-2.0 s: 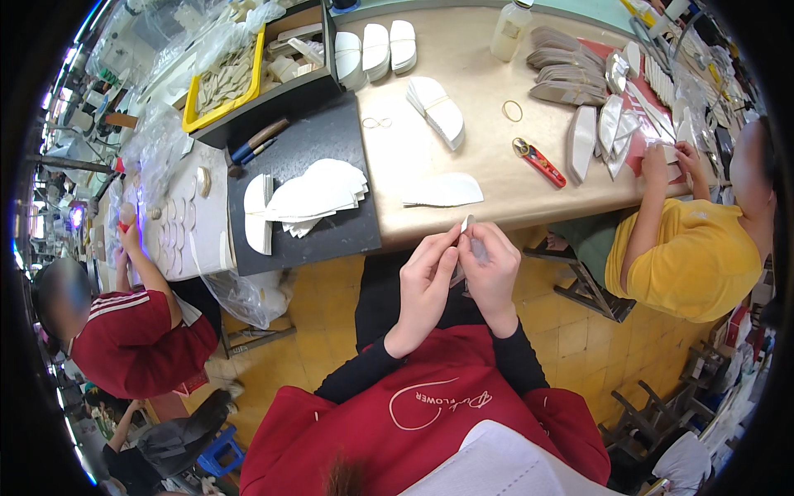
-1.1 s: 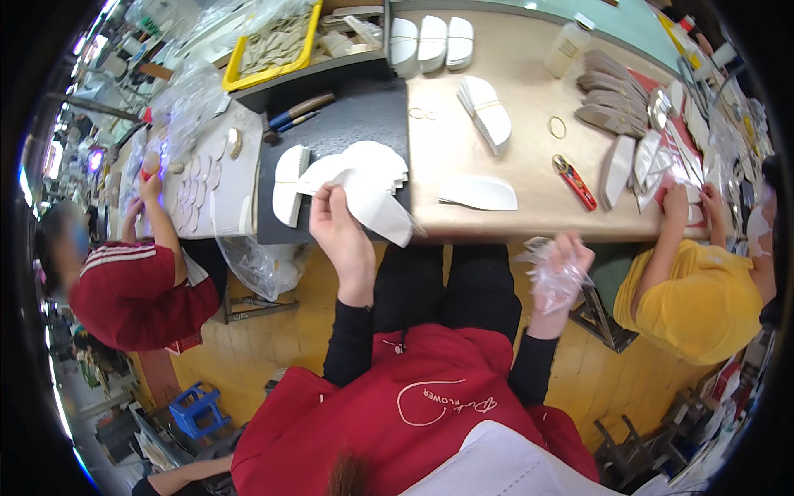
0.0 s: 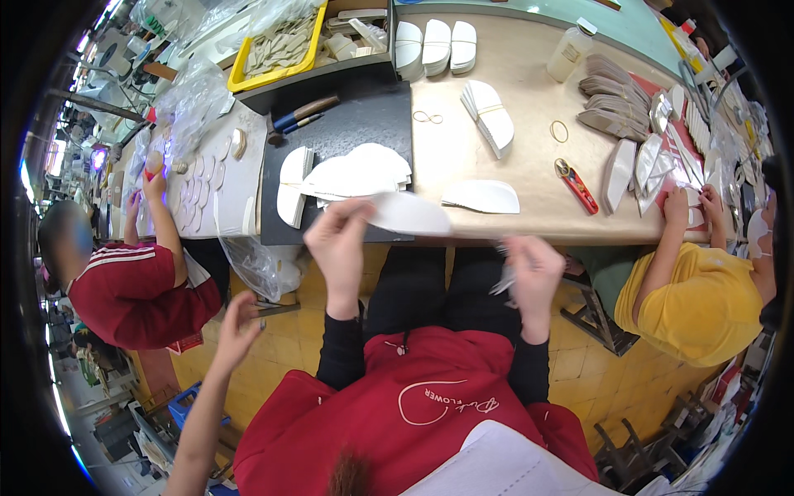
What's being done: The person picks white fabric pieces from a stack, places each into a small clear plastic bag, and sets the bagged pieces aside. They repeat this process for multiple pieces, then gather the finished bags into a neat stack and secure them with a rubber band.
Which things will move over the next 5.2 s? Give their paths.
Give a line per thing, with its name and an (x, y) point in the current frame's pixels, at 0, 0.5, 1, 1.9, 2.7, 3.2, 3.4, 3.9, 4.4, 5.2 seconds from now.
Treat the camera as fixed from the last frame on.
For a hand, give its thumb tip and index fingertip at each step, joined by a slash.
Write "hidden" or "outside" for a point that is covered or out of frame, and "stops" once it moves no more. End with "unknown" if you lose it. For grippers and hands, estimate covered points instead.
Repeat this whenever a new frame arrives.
white curved fabric piece: (409, 215) (346, 171) stops
white curved fabric piece: (484, 196) (484, 196) (486, 195) (508, 229) (479, 218) (488, 220) (483, 222) (475, 226) (467, 226) (444, 203)
bunch of clear plastic film: (509, 273) (570, 287) (540, 286) (508, 259) hidden hidden hidden (472, 267) (470, 268) (523, 261)
left hand: (361, 205)/(359, 199) (409, 187)/(400, 170) (459, 188)/(454, 185) (484, 248)/(484, 220) (460, 228)/(465, 207) (477, 233)/(480, 210) (469, 228)/(478, 211) (460, 228)/(467, 220) (446, 221)/(449, 222) (399, 196)/(402, 183)
right hand: (517, 240)/(513, 243) (590, 267)/(586, 259) (542, 255)/(541, 256) (486, 243)/(488, 233) (464, 234)/(469, 235) (477, 233)/(482, 228) (479, 237)/(479, 229) (472, 240)/(470, 234) (468, 235)/(470, 236) (539, 229)/(540, 233)

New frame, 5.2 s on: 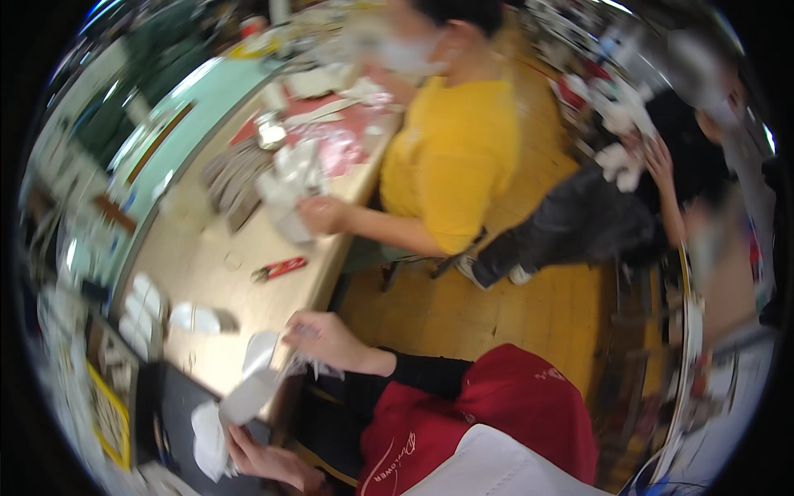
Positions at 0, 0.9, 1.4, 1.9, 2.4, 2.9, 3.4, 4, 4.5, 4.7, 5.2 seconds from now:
white curved fabric piece: (249, 396) (233, 441) (239, 442) (207, 438) stops
white curved fabric piece: (259, 350) (259, 350) (259, 350) (259, 350) (260, 356) (262, 352) (269, 366) (258, 372) (244, 370) (246, 374) (243, 378)
bunch of clear plastic film: (310, 360) (328, 327) (327, 352) (326, 352) (323, 375) (311, 388) (308, 352) (307, 356) (306, 358) stops
left hand: (231, 426)/(225, 416) (233, 465)/(229, 459) (236, 461)/(230, 455) (207, 462)/(200, 459) (256, 380)/(243, 379) (253, 378)/(249, 378) (253, 394)/(252, 389) (243, 392)/(234, 386) (236, 396)/(229, 391) (234, 396)/(227, 392) (227, 406)/(217, 395)
right hand: (286, 337)/(293, 334) (310, 307)/(319, 302) (314, 331)/(309, 324) (306, 327)/(302, 321) (288, 360)/(285, 360) (280, 374)/(270, 365) (284, 346)/(276, 342) (274, 354)/(269, 352) stops

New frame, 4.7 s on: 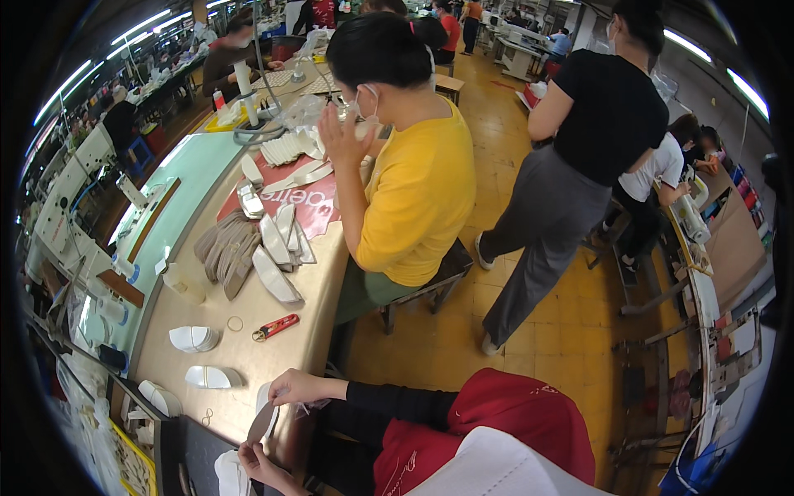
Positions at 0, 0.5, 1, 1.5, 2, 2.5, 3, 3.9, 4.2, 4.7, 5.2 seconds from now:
white curved fabric piece: (261, 423) (258, 426) (270, 405) (272, 406) (269, 415) (276, 430) (277, 429) (229, 490) stops
white curved fabric piece: (263, 396) (263, 396) (263, 396) (263, 396) (263, 396) (263, 396) (263, 396) (263, 396) (272, 399) (286, 400) (275, 404)
bunch of clear plastic film: (313, 404) (313, 408) (310, 408) (306, 409) (301, 410) (306, 429) (317, 424) (354, 360) (341, 404) (309, 433) (303, 404)
left hand: (252, 444)/(246, 441) (246, 452)/(236, 444) (257, 436)/(255, 427) (294, 423)/(277, 412) (296, 425)/(276, 415) (276, 434)/(273, 429) (291, 430)/(280, 426) (263, 453)/(248, 454) (277, 421)/(262, 421) (268, 421)/(274, 413) (270, 434)/(277, 414)
right hand: (276, 404)/(272, 401) (280, 406)/(276, 403) (274, 420)/(268, 413) (286, 411)/(280, 407) (287, 412)/(282, 407) (285, 405)/(288, 405) (291, 421)/(292, 415) (340, 338)/(338, 338) (317, 390)/(314, 391) (293, 421)/(281, 421) (292, 418)/(284, 416)

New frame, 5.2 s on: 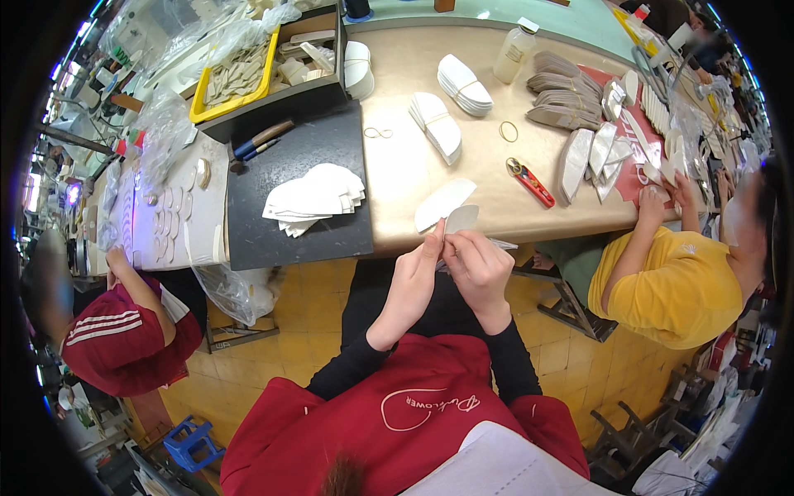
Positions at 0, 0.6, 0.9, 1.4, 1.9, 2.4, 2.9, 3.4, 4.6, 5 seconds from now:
white curved fabric piece: (462, 221) (463, 230) (460, 238) (454, 235) (458, 240) (455, 247) (311, 197) stops
white curved fabric piece: (444, 201) (444, 201) (444, 201) (444, 201) (444, 201) (444, 201) (444, 201) (448, 204) (460, 233) (456, 242)
bunch of clear plastic film: (478, 254) (456, 269) (462, 274) (458, 270) (459, 274) (484, 279) (566, 273) (518, 287) (466, 274) (464, 276)
left hand: (428, 232)/(443, 221) (440, 243)/(440, 220) (448, 254)/(450, 237) (436, 244)/(441, 240) (442, 252)/(447, 245) (421, 242)/(427, 241) (271, 201)/(265, 193) (431, 225)/(419, 205) (439, 258)/(448, 232) (443, 259)/(446, 243)
right hand: (451, 244)/(451, 236) (450, 246)/(454, 243) (458, 255)/(462, 251) (449, 249)/(455, 238) (454, 249)/(457, 250) (510, 232)/(502, 231) (587, 257)/(590, 261) (529, 267)/(538, 266) (454, 244)/(459, 240) (454, 253)/(459, 249)

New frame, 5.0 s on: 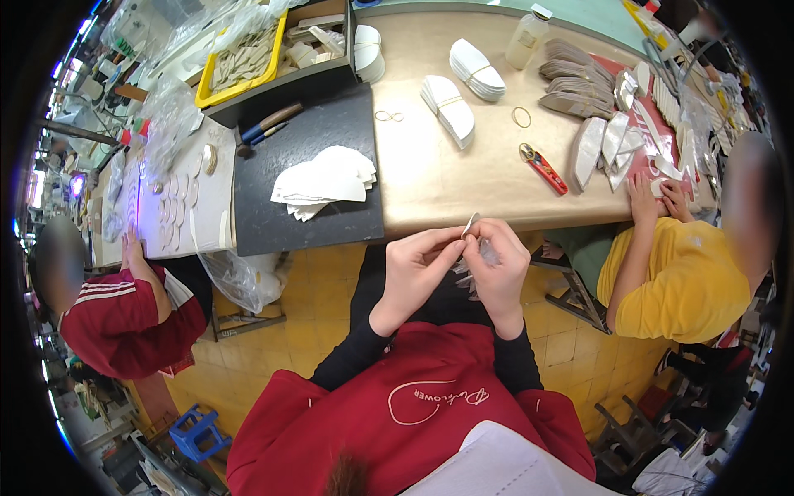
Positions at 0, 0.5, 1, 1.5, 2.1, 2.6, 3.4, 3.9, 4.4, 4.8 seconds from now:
white curved fabric piece: (470, 226) (443, 217) (310, 180) hidden hidden hidden hidden hidden hidden hidden
bunch of clear plastic film: (478, 262) (513, 259) (510, 227) (323, 236) (235, 257) hidden hidden hidden hidden hidden
stack of white fabric pieces: (324, 182) (324, 182) (324, 182) (324, 182) (324, 182) (324, 182) (332, 180) (350, 191) (444, 172) (454, 187)
rubber band: (390, 115) (390, 115) (390, 115) (390, 115) (390, 115) (390, 115) (418, 179) (447, 177) (474, 175) (495, 174)
left hand: (456, 243)/(460, 228) (398, 209)/(404, 212) (366, 207)/(333, 188) (325, 233)/(332, 232) (245, 244)/(236, 250) (266, 250)/(257, 238) (316, 179)/(298, 153) (342, 203)/(334, 185) (427, 199)/(426, 151) (432, 206)/(446, 156)
right hand: (467, 238)/(473, 234) (534, 227)/(527, 226) (568, 232)/(542, 206) (340, 289)/(332, 241) (356, 296)/(345, 277) (408, 269)/(396, 250) (422, 177)/(425, 175) (457, 434)/(459, 429) (450, 243)/(494, 172) (460, 208)/(485, 150)

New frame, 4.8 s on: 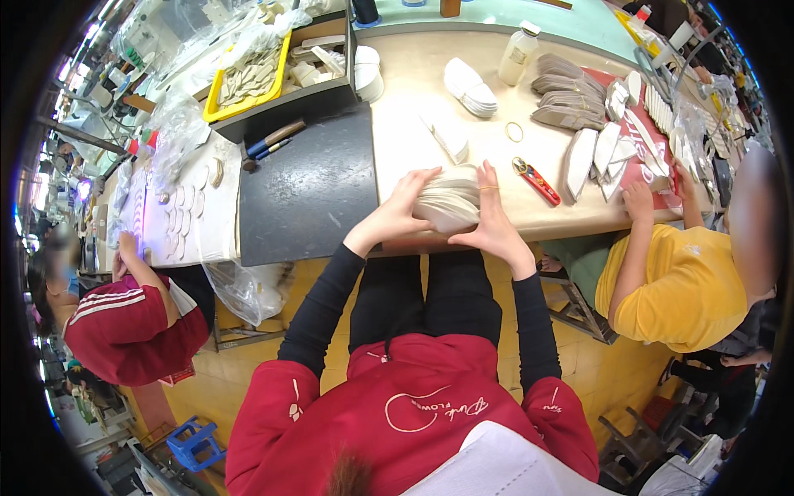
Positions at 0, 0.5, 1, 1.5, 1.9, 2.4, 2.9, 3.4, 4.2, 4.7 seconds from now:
left hand: (429, 220)/(441, 171) (427, 223)/(435, 167) (429, 224)/(435, 178) (427, 215)/(434, 174) (424, 215)/(439, 173) (416, 212)/(429, 172) (434, 223)/(439, 177) (431, 218)/(439, 183) (424, 221)/(437, 181) (408, 222)/(406, 210)
right hand: (457, 222)/(479, 165) (442, 220)/(466, 161) (438, 229)/(453, 170) (452, 223)/(452, 183) (470, 213)/(488, 161) (463, 214)/(475, 166) (454, 226)/(494, 168) (453, 221)/(480, 175) (448, 231)/(475, 173) (454, 229)/(477, 177)

